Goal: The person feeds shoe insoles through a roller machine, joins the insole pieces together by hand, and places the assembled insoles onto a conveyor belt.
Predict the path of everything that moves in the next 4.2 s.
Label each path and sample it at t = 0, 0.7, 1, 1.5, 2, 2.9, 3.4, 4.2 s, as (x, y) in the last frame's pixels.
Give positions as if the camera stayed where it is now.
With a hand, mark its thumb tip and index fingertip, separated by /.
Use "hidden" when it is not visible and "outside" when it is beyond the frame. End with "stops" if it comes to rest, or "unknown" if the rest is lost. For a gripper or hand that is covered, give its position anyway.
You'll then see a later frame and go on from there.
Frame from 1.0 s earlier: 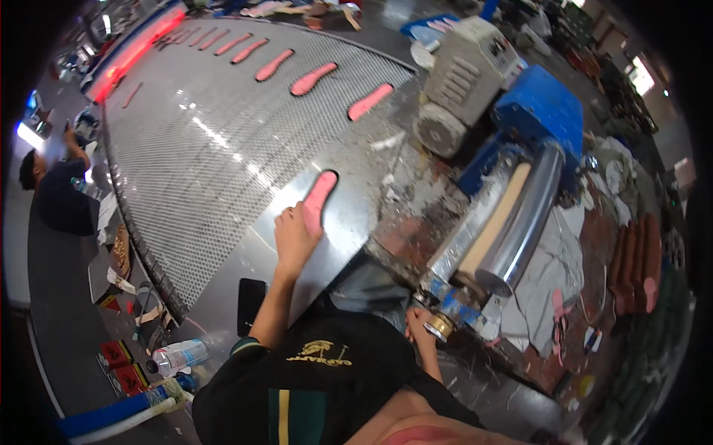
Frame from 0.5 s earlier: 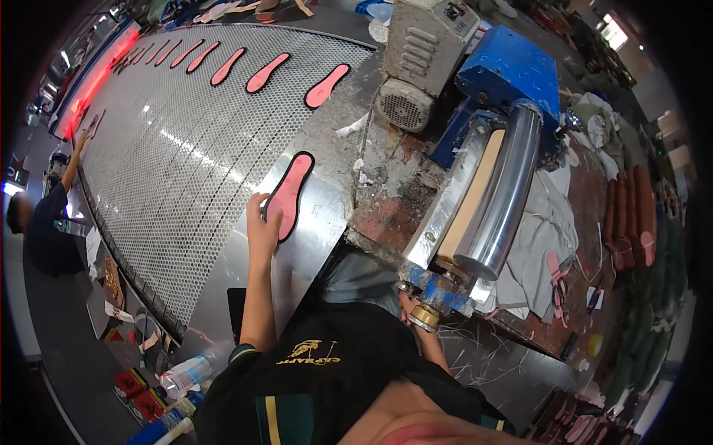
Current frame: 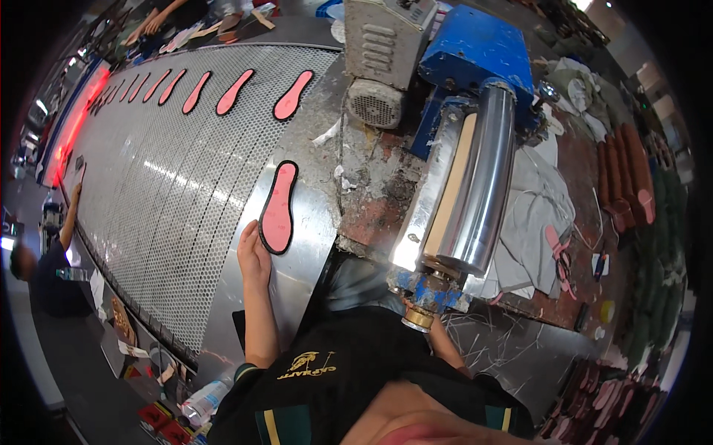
pink and black shoe insole: (278, 207) (282, 204) (278, 200) (269, 208) (300, 111) (506, 191) (403, 149) (280, 126)
left hand: (257, 230)/(256, 219) (258, 225)/(251, 212) (251, 223)/(247, 210) (232, 227)/(248, 211) (257, 186)/(253, 158) (420, 207)/(462, 139) (346, 164)/(394, 118) (263, 122)/(270, 126)
right hand: (411, 296)/(410, 307) (415, 302)/(411, 317) (415, 309)/(414, 315) (437, 310)/(438, 317) (613, 220)/(578, 178) (566, 221)/(551, 210) (503, 291)/(492, 295) (468, 365)/(461, 368)

